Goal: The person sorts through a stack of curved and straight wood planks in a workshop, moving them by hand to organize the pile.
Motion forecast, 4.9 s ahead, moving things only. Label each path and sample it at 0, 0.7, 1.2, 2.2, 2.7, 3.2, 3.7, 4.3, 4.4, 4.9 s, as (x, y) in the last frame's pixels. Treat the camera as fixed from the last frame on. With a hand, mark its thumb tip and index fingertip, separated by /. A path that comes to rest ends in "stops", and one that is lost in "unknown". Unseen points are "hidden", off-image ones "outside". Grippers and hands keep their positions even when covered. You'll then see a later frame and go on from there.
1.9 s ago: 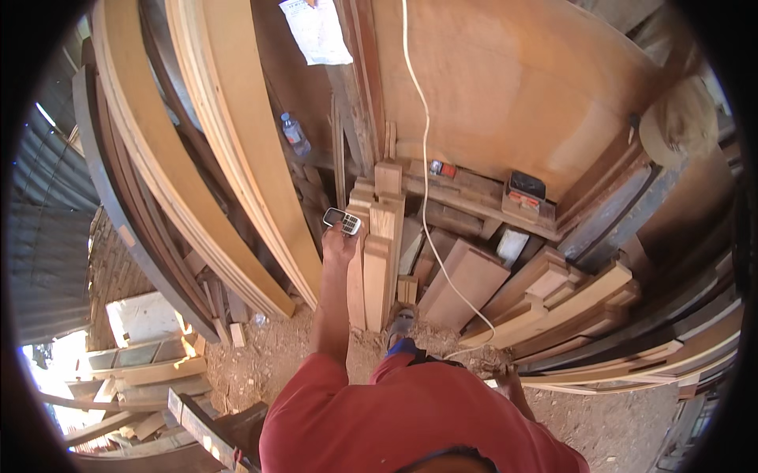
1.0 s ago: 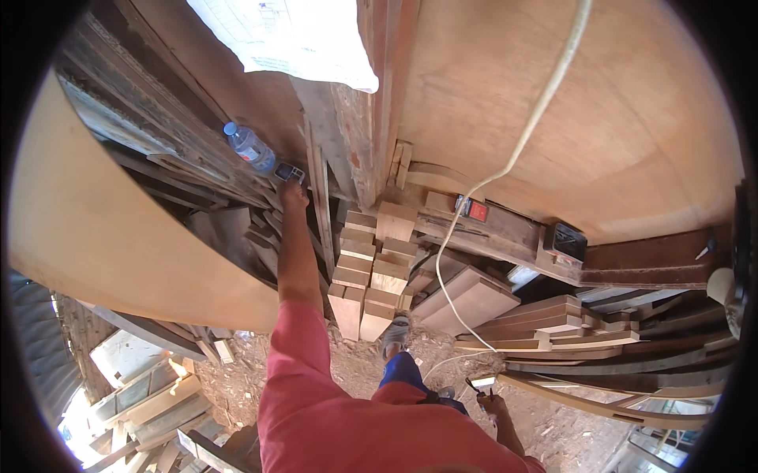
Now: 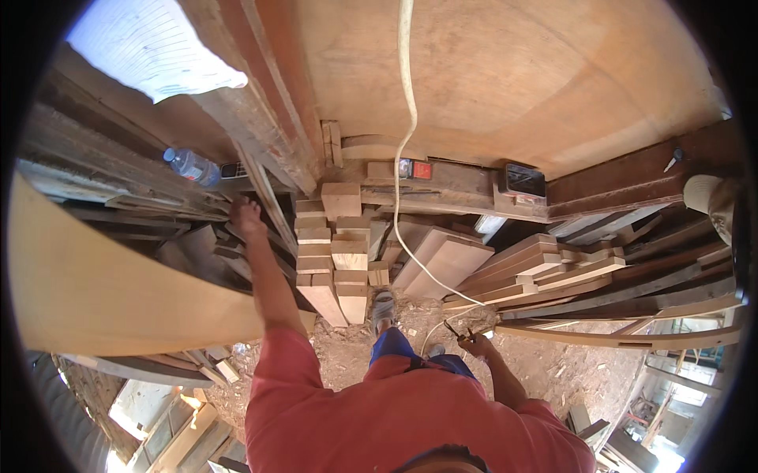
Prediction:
yellow tape measure with pencil: (464, 338) (457, 179) (456, 173) stops
left hand: (242, 198)/(241, 196) outside (350, 347)/(352, 338) (366, 344)/(362, 343) (378, 350)/(378, 350) (362, 375)/(360, 372) (309, 420)/(294, 395) unknown
right hand: (459, 345)/(468, 344) (445, 187)/(468, 174) (461, 186)/(469, 172) (451, 265)/(452, 253) (448, 272)/(450, 276) (438, 300)/(442, 305) (373, 334)/(375, 332) (349, 353)/(355, 345) (358, 354)/(363, 352) (366, 346)/(374, 339)

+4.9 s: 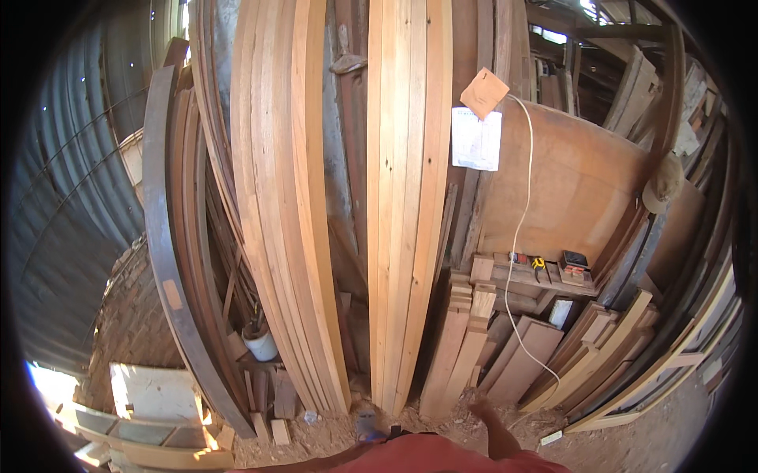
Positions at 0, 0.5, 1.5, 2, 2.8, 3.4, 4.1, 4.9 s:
golden-brown plank with small dark knots: (431, 201) (439, 193) (459, 206) (444, 199) stops
pinkish-grey wide plank: (415, 201) (415, 201) (415, 201) (417, 195) (415, 212) (485, 218) (464, 195) (473, 175)
right hand: (464, 407)/(471, 405) (424, 241)/(453, 227) (449, 239)/(470, 225) (401, 205)/(440, 194) (373, 275)/(428, 233) (425, 291)/(445, 283) (464, 254)/(473, 240) (477, 241)/(480, 237)

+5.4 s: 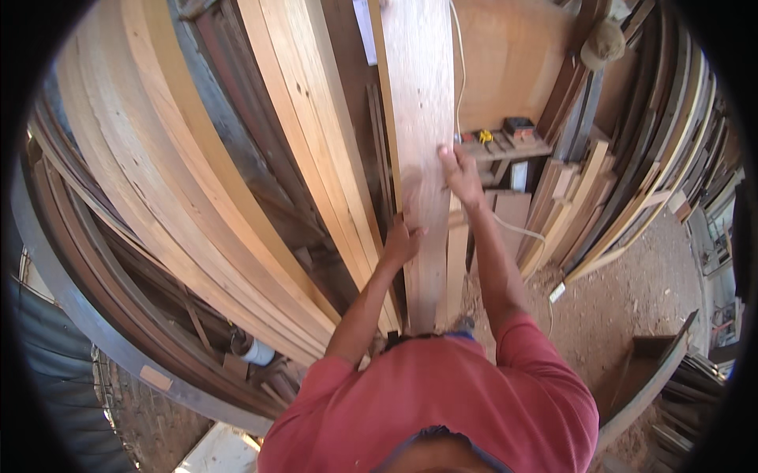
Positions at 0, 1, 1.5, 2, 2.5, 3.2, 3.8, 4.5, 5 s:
pinkish-grey wide plank: (424, 130) (426, 97) stops
smooth light yellow plank: (332, 130) (322, 126) (331, 139) (226, 156) (224, 192) (310, 128) (323, 113) (321, 118) (389, 121)
left hand: (423, 230)/(404, 213) (370, 363)/(364, 357) (356, 289)/(344, 272) (343, 232)/(353, 218) (324, 264)/(338, 244) (302, 264)/(323, 236) (357, 252)/(341, 251) (356, 253)/(338, 250) (375, 291)/(356, 286)
right hand: (441, 149)/(440, 152) (315, 146)/(353, 107) (317, 181)/(354, 127) (328, 312)/(357, 208) (359, 314)/(342, 205) (316, 238)/(328, 162) (342, 181)/(340, 159) (331, 161)/(331, 151) (374, 200)/(383, 179)

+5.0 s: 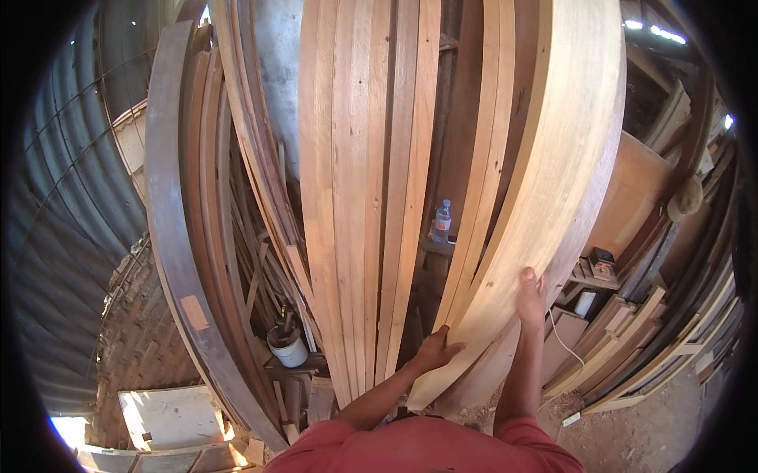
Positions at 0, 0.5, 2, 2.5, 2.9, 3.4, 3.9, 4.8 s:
smooth light yellow plank: (542, 219) (603, 252) (619, 303) (655, 320) (620, 257) (499, 221) (427, 236) outside
pale cream plank: (484, 201) (484, 201) (484, 201) (484, 201) (484, 201) (484, 201) (484, 217) (487, 187)
left hand: (463, 345)/(447, 335) (471, 367)/(461, 356) (495, 368)/(473, 349) (460, 333)/(453, 313) (438, 332)/(429, 318) (414, 348)/(404, 330) (408, 366)/(402, 352) (449, 310)/(444, 296)
right hand: (525, 268)/(524, 258) (553, 307)/(554, 288) (553, 289)/(531, 285) (502, 280)/(488, 272) (472, 272)/(471, 262) (467, 253)/(480, 236) (463, 199)/(495, 185) (477, 305)/(528, 256)

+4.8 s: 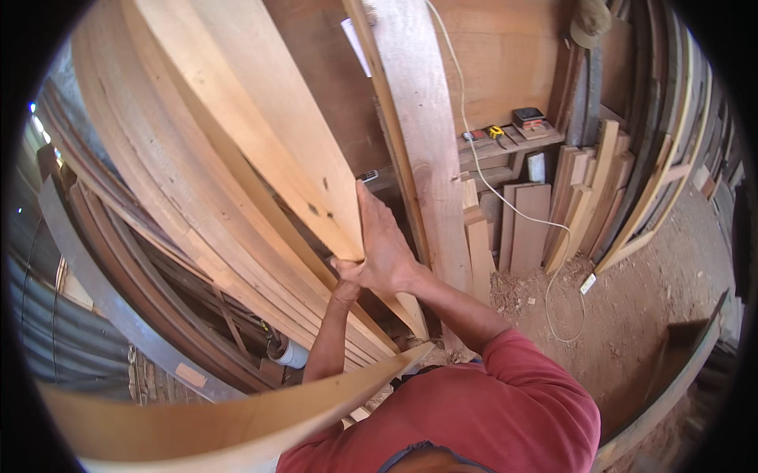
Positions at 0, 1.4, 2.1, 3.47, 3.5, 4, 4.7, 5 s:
pale cream plank: (296, 142) (300, 174) (343, 152) (376, 89) stops
orange-tan knotty plank: (310, 177) (310, 177) (310, 177) (291, 134) (290, 135) (204, 179) (177, 279) (205, 244)
left hand: (360, 260)/(357, 246) (356, 276)/(344, 260) (271, 418)/(274, 364) (309, 324)/(314, 284) (314, 312)/(317, 276) (353, 288)/(339, 271) (286, 327)/(246, 303) (296, 302)/(276, 286)
right hand: (342, 261)/(369, 183) (353, 200)/(354, 199) (369, 144)/(379, 146) (319, 180)/(331, 157) (319, 183)/(331, 160) (342, 267)/(341, 222) (301, 305)/(296, 299) (322, 308)/(329, 285)

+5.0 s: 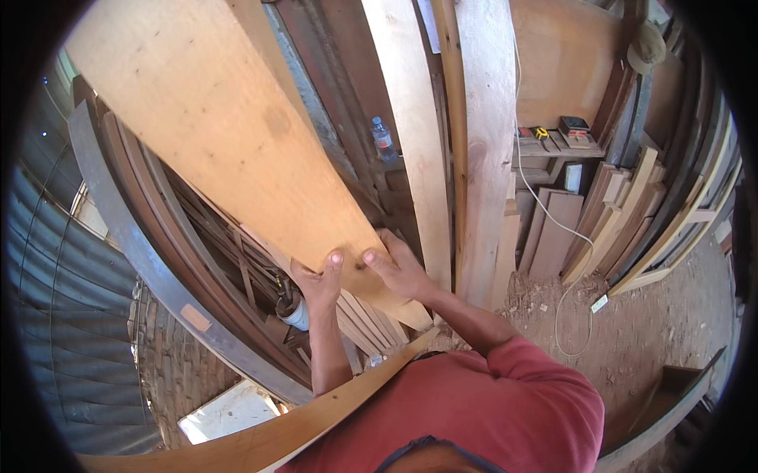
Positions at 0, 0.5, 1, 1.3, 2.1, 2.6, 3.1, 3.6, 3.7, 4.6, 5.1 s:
smooth light yellow plank: (267, 443) (247, 405) (293, 128) (523, 94) (682, 178) (620, 134) (593, 116) (576, 117) (564, 116) (558, 144) (556, 170)
orange-tan knotty plank: (261, 166) (275, 129) (287, 107) (294, 94) (277, 110) (276, 79) (245, 101) (249, 117) (250, 129) (258, 209) (272, 159)
left hand: (336, 250)/(315, 233) (338, 210)/(319, 193) (350, 197)/(328, 184) (356, 194)/(336, 180) (346, 210)/(323, 196) (354, 213)/(332, 200) (359, 237)/(333, 219) (369, 247)/(339, 231) (361, 249)/(330, 233) (338, 258)/(303, 247) (351, 230)/(325, 222)
right hand: (361, 261)/(368, 241) (370, 415)/(333, 350) (416, 294)/(408, 265) (528, 238)/(497, 198) (691, 182)/(659, 164) (622, 139)/(613, 149) (595, 121)/(596, 136) (578, 113)/(583, 132) (567, 111)/(573, 131) (561, 122)/(566, 129) (527, 291)/(531, 297)

